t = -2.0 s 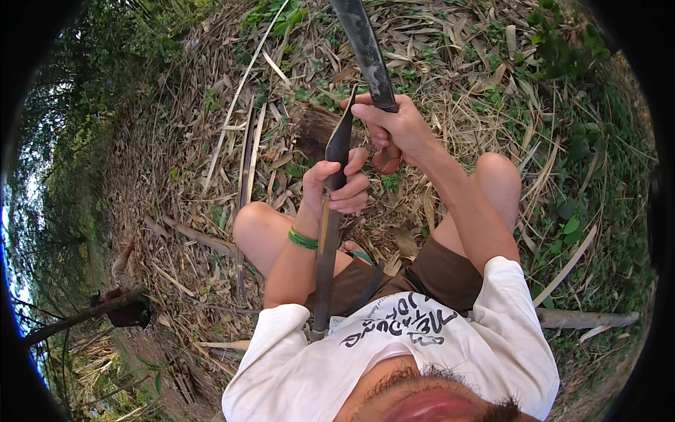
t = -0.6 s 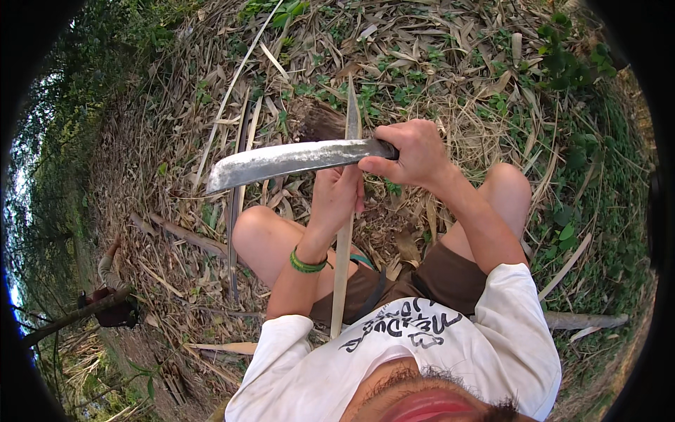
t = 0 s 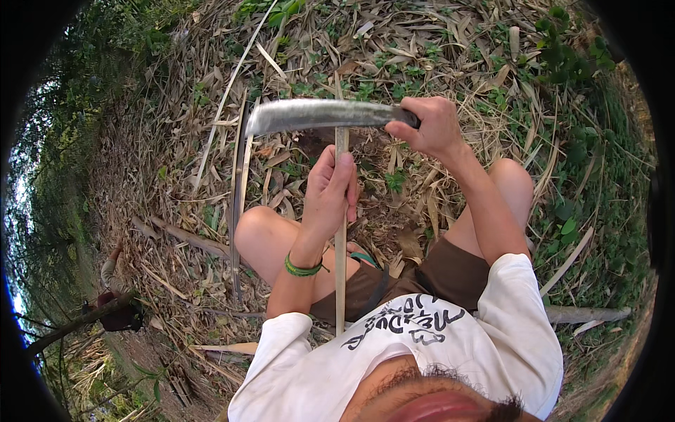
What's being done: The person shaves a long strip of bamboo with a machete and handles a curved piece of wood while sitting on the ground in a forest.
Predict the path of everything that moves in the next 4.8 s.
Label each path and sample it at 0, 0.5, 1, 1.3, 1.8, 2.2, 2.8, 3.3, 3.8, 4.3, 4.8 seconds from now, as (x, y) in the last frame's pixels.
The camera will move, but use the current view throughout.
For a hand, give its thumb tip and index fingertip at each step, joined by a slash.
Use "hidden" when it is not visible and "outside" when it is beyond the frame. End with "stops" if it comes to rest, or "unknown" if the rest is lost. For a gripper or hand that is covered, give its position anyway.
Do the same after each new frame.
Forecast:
machete with reddish handle: (355, 114) (335, 152) (340, 154) (346, 148) (333, 159) (351, 117) (421, 34) (376, 50) (341, 64) (416, 68) (410, 71)
long pointed bamboo strip: (341, 243) (345, 249) (344, 249) (345, 250) (345, 253) (349, 250) (331, 251) (190, 303) (216, 255) (247, 208) (175, 260)
left hand: (344, 155)/(354, 178) (355, 161)/(362, 182) (349, 154)/(362, 177) (348, 156)/(361, 180) (341, 156)/(359, 181) (346, 158)/(363, 184) (297, 151)/(325, 189) (31, 190)/(75, 199) unknown
right hand: (384, 128)/(414, 118) (358, 167)/(396, 146) (366, 167)/(401, 142) (375, 143)/(410, 128) (356, 172)/(397, 151) (374, 143)/(410, 133) (433, 70)/(435, 103) (360, 100)/(366, 114) (333, 117)/(323, 115) (389, 58)/(380, 65) (381, 56)/(374, 75)

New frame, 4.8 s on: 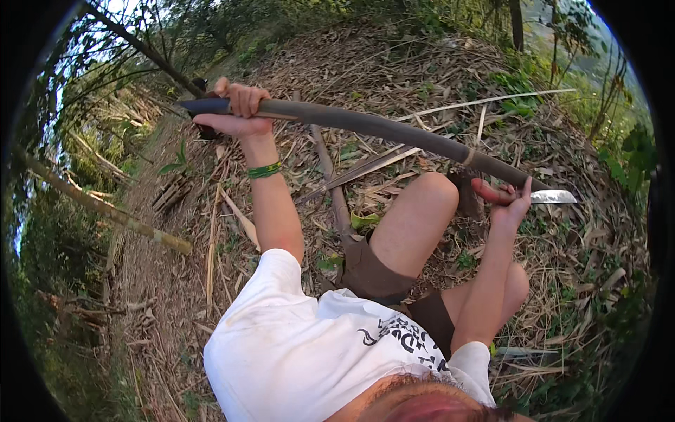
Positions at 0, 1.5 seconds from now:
machete with reddish handle: (527, 197) (485, 201)
long pointed bamboo strip: (369, 126) (366, 30)
left hand: (185, 129)/(208, 101) outside
right hand: (521, 176)/(510, 181) (471, 207)/(474, 215)

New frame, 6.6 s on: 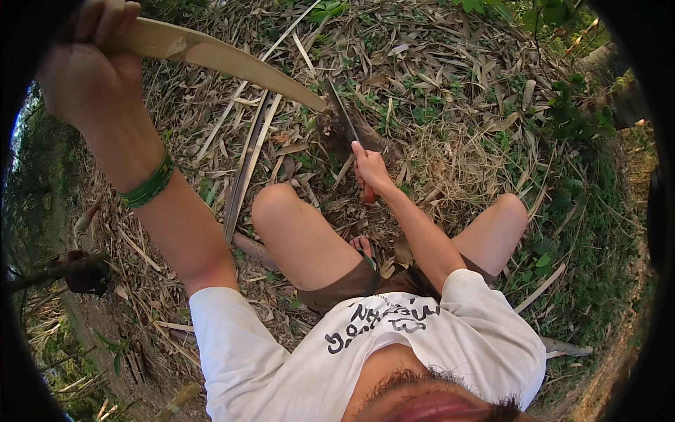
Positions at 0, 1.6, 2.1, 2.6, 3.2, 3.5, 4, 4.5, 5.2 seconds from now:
machete with reddish handle: (351, 131) (372, 82) (370, 63) (379, 139) (362, 83) (354, 93) (367, 63) (360, 117) (354, 120)
long pointed bamboo strip: (142, 37) hidden (141, 35) (129, 81) (140, 66) (149, 62) (138, 79) (133, 72) (150, 66)
right hand: (355, 142)/(358, 164) (366, 116)/(361, 135) (379, 97)/(374, 125) (385, 159)/(383, 183) (370, 110)/(372, 138) (358, 117)/(356, 136) (358, 102)/(356, 126) (365, 131)/(366, 155) (360, 124)/(363, 145)

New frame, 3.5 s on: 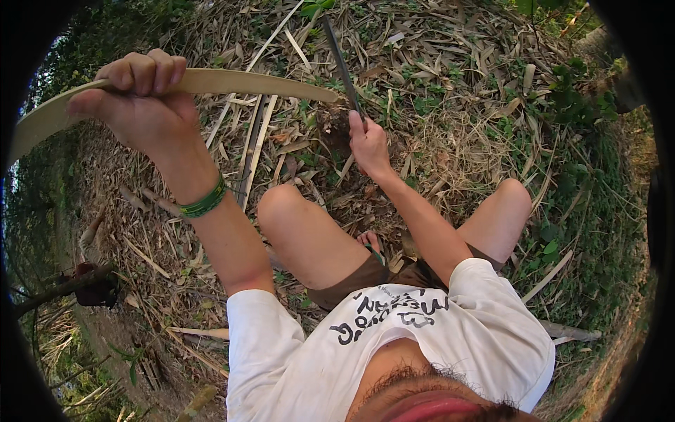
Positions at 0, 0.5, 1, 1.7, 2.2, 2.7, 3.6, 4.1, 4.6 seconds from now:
machete with reddish handle: (349, 89) (359, 58) (357, 113) (351, 116) (341, 94) (363, 97) (377, 129) (383, 98) (362, 105)
long pointed bamboo strip: (127, 87) (119, 105) (112, 100) (128, 90) (121, 97) (142, 195) (125, 147) (221, 233) (190, 251)
left hand: (67, 131)/(130, 90) (68, 145)/(124, 108) (62, 142)/(123, 96) (68, 136)/(132, 92) (72, 137)/(132, 100) (110, 261)/(152, 203) (84, 197)/(145, 143) (139, 310)/(183, 297) (127, 321)/(167, 301)
right hand: (355, 114)/(354, 133) (354, 99)/(354, 123) (363, 127)/(366, 152) (357, 120)/(362, 141) (352, 119)/(353, 139) (346, 122)/(357, 136) (376, 153)/(379, 172) (354, 111)/(356, 118) (346, 130)/(350, 139)

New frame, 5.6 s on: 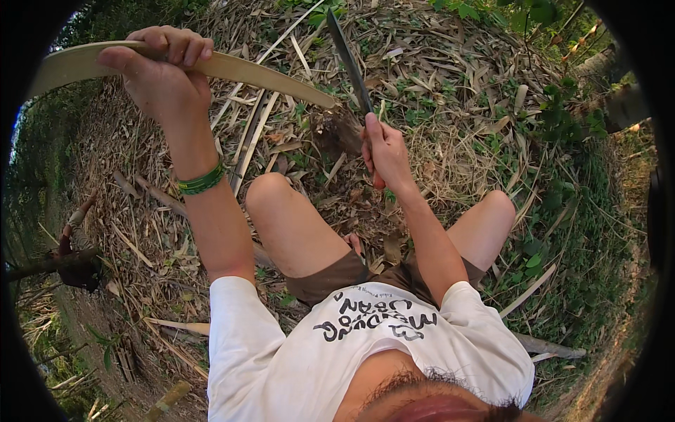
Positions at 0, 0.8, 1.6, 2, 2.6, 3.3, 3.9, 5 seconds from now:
machete with reddish handle: (361, 91) (356, 137) (357, 118) (379, 26) (362, 39) (359, 109) (373, 121) (353, 67)
long pointed bamboo strip: (148, 55) (127, 6) (181, 7) (181, 20) (165, 41) (176, 28) (147, 50) (185, 47)
left hand: (94, 75)/(161, 47) (130, 5)/(171, 10) outside (122, 0)/(164, 6) (96, 53)/(148, 38) (125, 1)/(167, 7) (89, 51)/(130, 42) (138, 50)/(174, 48)
right hand: (371, 116)/(365, 141) (362, 154)/(355, 179) (366, 139)/(360, 163) (378, 60)/(356, 87) (365, 70)/(352, 97) (367, 124)/(364, 147) (381, 138)/(377, 161) (349, 97)/(340, 121)

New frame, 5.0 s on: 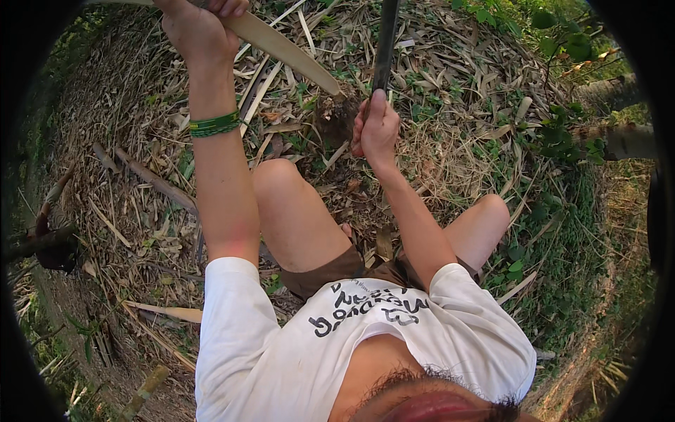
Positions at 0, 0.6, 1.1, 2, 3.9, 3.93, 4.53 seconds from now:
machete with reddish handle: (383, 58) (348, 109) (352, 115) (385, 51) (353, 35) (361, 26) (374, 63)
long pointed bamboo strip: (200, 4) (177, 7) (170, 10) (169, 25) (150, 44) stops
left hand: (141, 3)/(186, 4) (146, 7)/(188, 7) (140, 15)/(185, 11) (132, 38)/(187, 25) (114, 60)/(183, 41) stops
right hand: (375, 89)/(358, 111) (352, 119)/(350, 144) (353, 125)/(358, 147) (365, 89)/(354, 117) (366, 64)/(352, 98) (370, 60)/(351, 93) (357, 99)/(349, 127)

